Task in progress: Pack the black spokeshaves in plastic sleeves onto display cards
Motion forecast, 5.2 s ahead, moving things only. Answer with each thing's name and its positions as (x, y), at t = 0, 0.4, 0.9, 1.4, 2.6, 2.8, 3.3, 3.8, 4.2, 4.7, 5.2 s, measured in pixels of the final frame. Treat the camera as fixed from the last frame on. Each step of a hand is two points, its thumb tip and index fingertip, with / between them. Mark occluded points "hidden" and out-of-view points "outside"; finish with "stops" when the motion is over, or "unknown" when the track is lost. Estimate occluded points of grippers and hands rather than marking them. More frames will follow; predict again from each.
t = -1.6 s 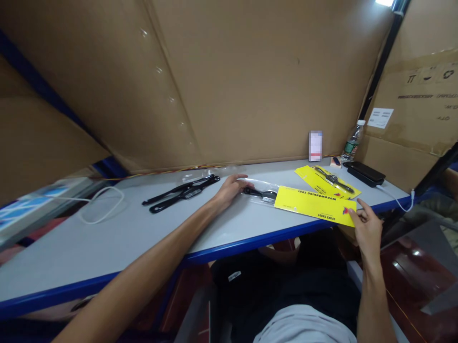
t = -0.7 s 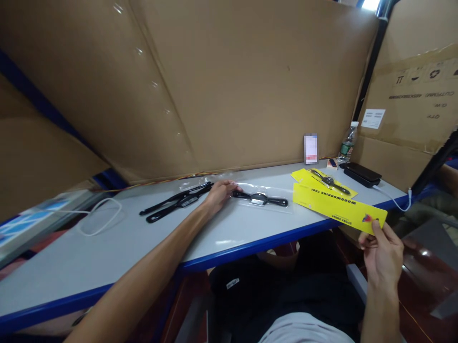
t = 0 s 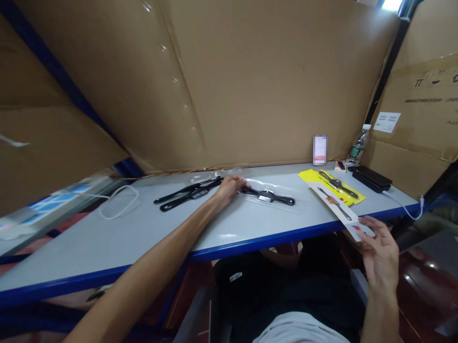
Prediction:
yellow and white display card: (339, 209) (361, 189) (341, 214) (343, 217) (338, 216) (339, 218) (339, 216) (337, 217) (333, 214) (321, 212) (304, 207)
left hand: (248, 182)/(245, 181) (247, 182)/(245, 180) (247, 182)/(245, 181) (248, 181)/(246, 180) (285, 194)/(287, 185) (299, 195)/(299, 196) (299, 194)/(301, 197) (296, 195)/(303, 197) (298, 194)/(302, 195) (296, 194)/(301, 194) (295, 181)/(298, 184)
right hand: (360, 229)/(369, 217) (373, 230)/(399, 220) (376, 227)/(393, 219) (379, 228)/(393, 221) (373, 224)/(384, 226) (374, 225)/(385, 227) (373, 225)/(384, 227) (369, 227)/(382, 227) (364, 225)/(378, 226) (344, 222)/(364, 222) (327, 220)/(343, 217)

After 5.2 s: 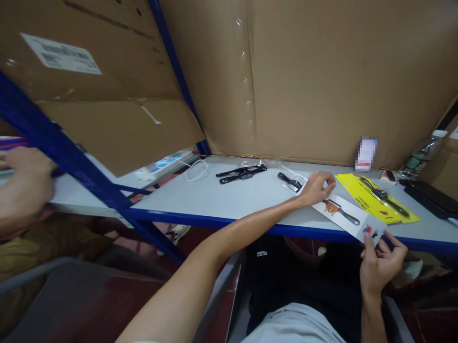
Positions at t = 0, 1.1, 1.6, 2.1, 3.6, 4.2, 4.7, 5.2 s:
yellow and white display card: (339, 211) (339, 223) (334, 236) (338, 236) (315, 203) (317, 197) (307, 165) (335, 181)
black spokeshave in clear plastic sleeve: (296, 186) (300, 186) (302, 189) (305, 191) hidden hidden hidden (333, 179)
left hand: (333, 182)/(336, 186) (289, 164)/(289, 173) (297, 167)/(295, 174) (302, 170)/(299, 177) (307, 165)/(300, 178) (302, 173)/(299, 176) (291, 157)/(289, 155) (331, 191)/(336, 189)
right hand: (364, 230)/(385, 233) (378, 262)/(377, 264) (372, 287)/(371, 274) (366, 282)/(362, 273) (329, 233)/(320, 260) (335, 232)/(320, 258) (330, 235)/(318, 257) (328, 235)/(318, 256)

